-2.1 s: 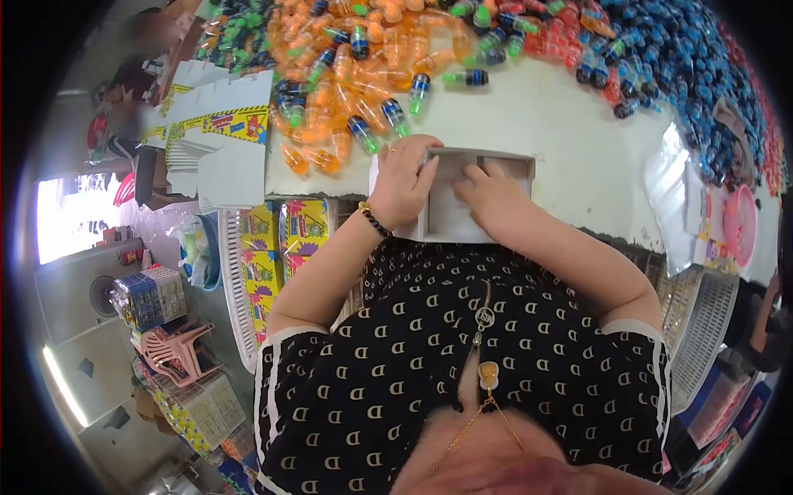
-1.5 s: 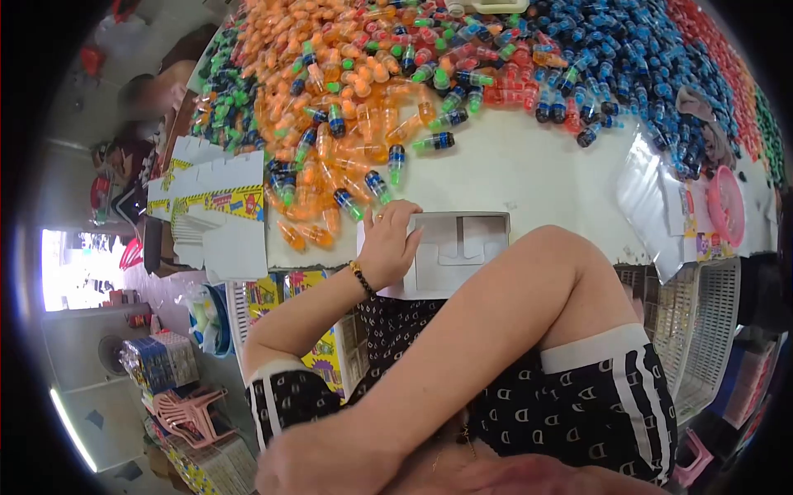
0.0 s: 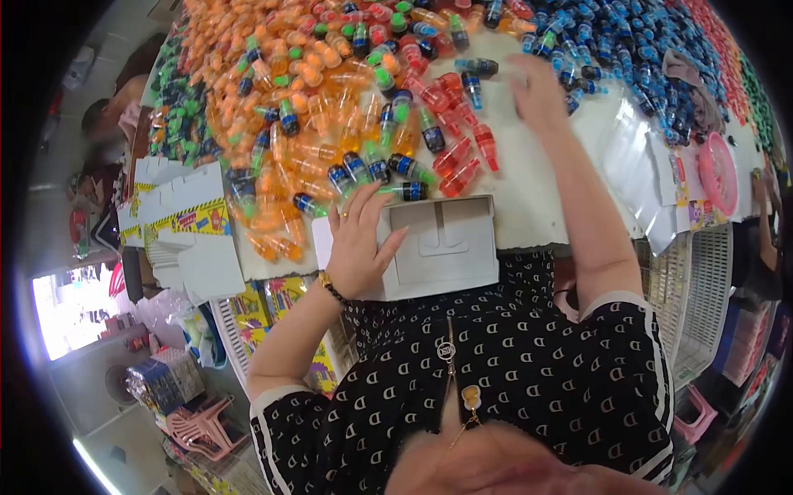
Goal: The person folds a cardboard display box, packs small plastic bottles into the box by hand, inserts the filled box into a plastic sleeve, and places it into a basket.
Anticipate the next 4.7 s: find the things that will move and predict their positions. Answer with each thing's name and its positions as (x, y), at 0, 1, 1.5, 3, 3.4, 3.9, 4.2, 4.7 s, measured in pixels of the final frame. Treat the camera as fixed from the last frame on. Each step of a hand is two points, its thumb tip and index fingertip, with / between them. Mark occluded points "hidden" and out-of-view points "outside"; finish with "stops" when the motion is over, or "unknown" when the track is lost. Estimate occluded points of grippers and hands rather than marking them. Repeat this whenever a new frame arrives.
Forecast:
bunch of red bottles: (456, 130) (468, 112) (518, 138) (413, 249) (445, 288) (437, 294) (450, 292) (443, 295)
left hand: (400, 232)/(388, 198) (429, 90)/(425, 68) (423, 85)/(415, 74) (425, 252)/(429, 220) (432, 306)/(436, 289) (432, 285)/(445, 275) (434, 290)/(447, 275) (460, 162)/(455, 153)
right hand: (509, 78)/(509, 58) (529, 143)/(505, 131) (510, 116)/(510, 101) (491, 192)/(489, 182) (465, 297)/(449, 279) (459, 310)/(447, 293) (479, 311)/(466, 276) (535, 165)/(518, 151)

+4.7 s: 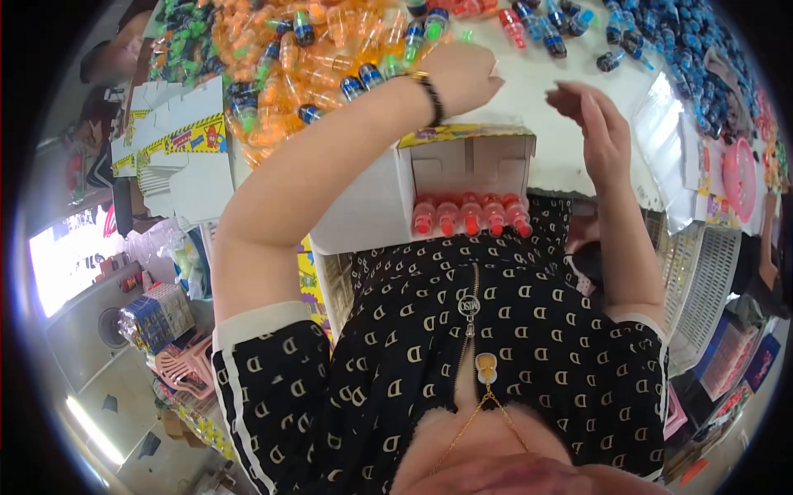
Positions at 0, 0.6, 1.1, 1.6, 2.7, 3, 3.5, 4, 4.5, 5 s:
bunch of mostly green-capped dark bottles: (428, 37) (428, 37) (429, 89) (427, 75) (469, 199) (471, 199) (464, 203) stops
bunch of mostly blue-capped dark bottles: (548, 27) (548, 27) (548, 27) (548, 27) (548, 27) (548, 27) (548, 27) (556, 23) (562, 26) (551, 44)
left hand: (494, 83)/(488, 75) (443, 13)/(428, 17) (403, 108)/(403, 94) (401, 73)/(390, 64) (449, 227)/(454, 202) (445, 213)/(463, 192) (456, 46)/(442, 35) (490, 30)/(482, 26) (532, 22)/(533, 20) (538, 31)/(528, 28)
right hand: (579, 98)/(560, 82) (464, 47)/(472, 23) (445, 32)/(426, 18) (474, 79)/(467, 60) (486, 215)/(475, 192) (501, 218)/(481, 198) (581, 65)/(578, 41) (578, 2)/outside (567, 19)/(577, 11) (559, 24)/(553, 14)

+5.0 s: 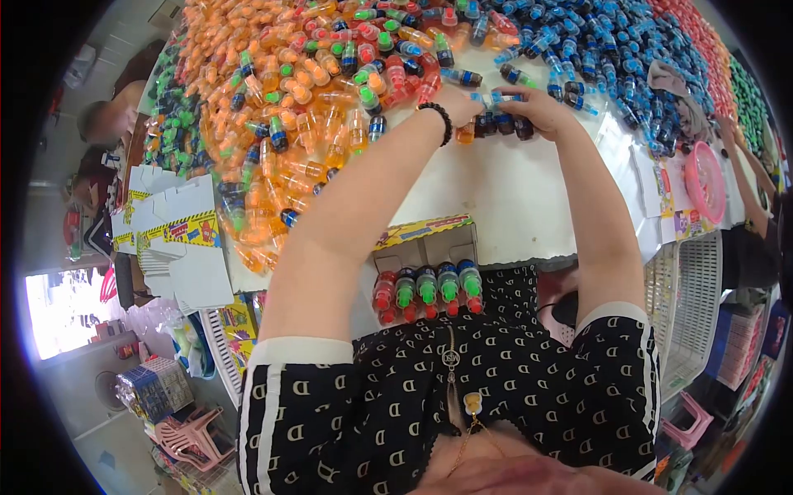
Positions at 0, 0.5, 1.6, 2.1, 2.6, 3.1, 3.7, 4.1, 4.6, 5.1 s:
bunch of mostly blue-capped dark bottles: (496, 120) (440, 194) (425, 274) (418, 270) stops
bunch of orange bottles: hidden hidden hidden (263, 260) (258, 260) (257, 258) (268, 248) (234, 237) (387, 254) (380, 240)
bunch of orange bottles: hidden hidden hidden (346, 132) (356, 114) (384, 82) (362, 131) (354, 138) (435, 235) (429, 228)
left hand: (482, 111)/(473, 109) (413, 205)/(418, 196) (384, 275)/(392, 251) (250, 234)/(247, 223) (264, 263)/(252, 255) (269, 254)/(264, 250) (286, 248)/(287, 232) (226, 224)/(235, 213) (399, 265)/(398, 248) (361, 238)/(358, 225)
right hand: (497, 102)/(492, 92) (473, 191)/(460, 161) (453, 266)/(431, 241) (347, 128)/(351, 109) (354, 115)/(356, 100) (370, 71)/(373, 57) (336, 129)/(349, 125) (340, 128)/(339, 117) (433, 249)/(420, 238) (432, 227)/(417, 215)

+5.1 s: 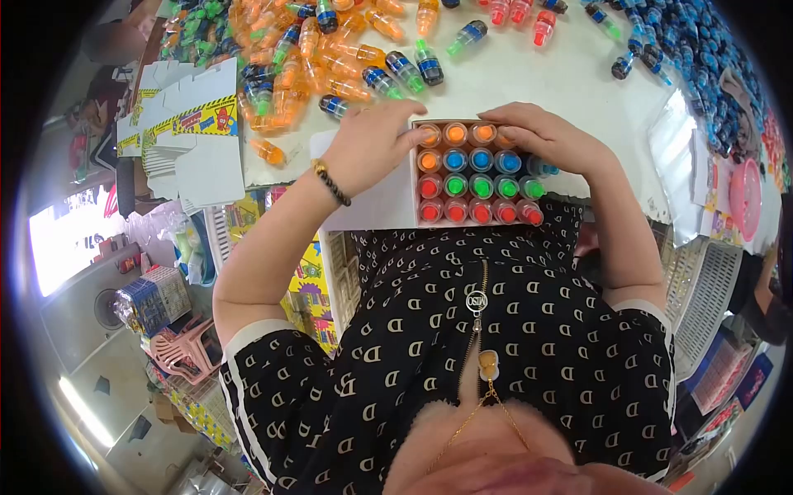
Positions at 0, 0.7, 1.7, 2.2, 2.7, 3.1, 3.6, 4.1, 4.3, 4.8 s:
yellow cardboard display box: (477, 173) (482, 175) (510, 157) (499, 162) (499, 162) (499, 162) (499, 162) (499, 162) (499, 162) (492, 158)
bunch of red bottles: (481, 213) (529, 213) (538, 209) (520, 205) (520, 205) (520, 205) (520, 205) (520, 205) (520, 205) (543, 208)
bunch of mostly green-capped dark bottles: (482, 187) (530, 189) (544, 184) (524, 180) (524, 180) (524, 180) (524, 180) (524, 180) (524, 180) (548, 185)
bunch of mostly blue-capped dark bottles: (482, 161) (533, 165) (549, 161) (529, 154) (529, 154) (529, 154) (529, 154) (529, 154) (529, 154) (551, 160)
bunch of orange bottles: (498, 134) (531, 139) (554, 138) (534, 132) (534, 132) (534, 132) (534, 132) (534, 132) (534, 132) hidden
clear plastic sleeve: (675, 161) (675, 161) (688, 155) (613, 60) (527, 33) (478, 5) (460, 6) (437, 1) outside (516, 48)
left hand: (423, 126)/(418, 113) (446, 217)/(463, 157) (512, 192)/(532, 154) (569, 97)/(592, 32) (432, 1)/outside (376, 7)/outside (439, 7)/outside (320, 28)/(332, 13) (300, 77)/(316, 52) (420, 101)/(429, 86)
right hand: (506, 132)/(487, 117) (549, 138)/(546, 106) (681, 169)/(681, 170) (578, 87)/(590, 75) (536, 80)/(547, 39) (532, 40)/(528, 21) outside (565, 5)/(560, 15) (613, 94)/(568, 77) (563, 138)/(558, 119)

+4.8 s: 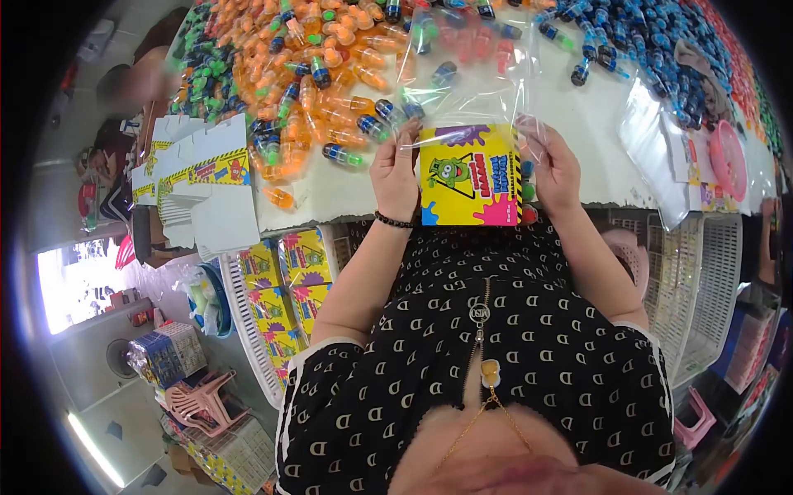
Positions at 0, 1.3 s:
yellow cardboard display box: (473, 176) (473, 213)
bunch of red bottles: (528, 214) (530, 243)
bunch of mostly green-capped dark bottles: (528, 192) (528, 223)
bunch of mostly blue-capped dark bottles: (527, 170) (527, 201)
clear plastic sleeve: (471, 77) (474, 115)
left hand: (406, 137)/(412, 124) (426, 171)/(419, 170)
right hand: (529, 145)/(521, 130) (526, 156)/(527, 149)

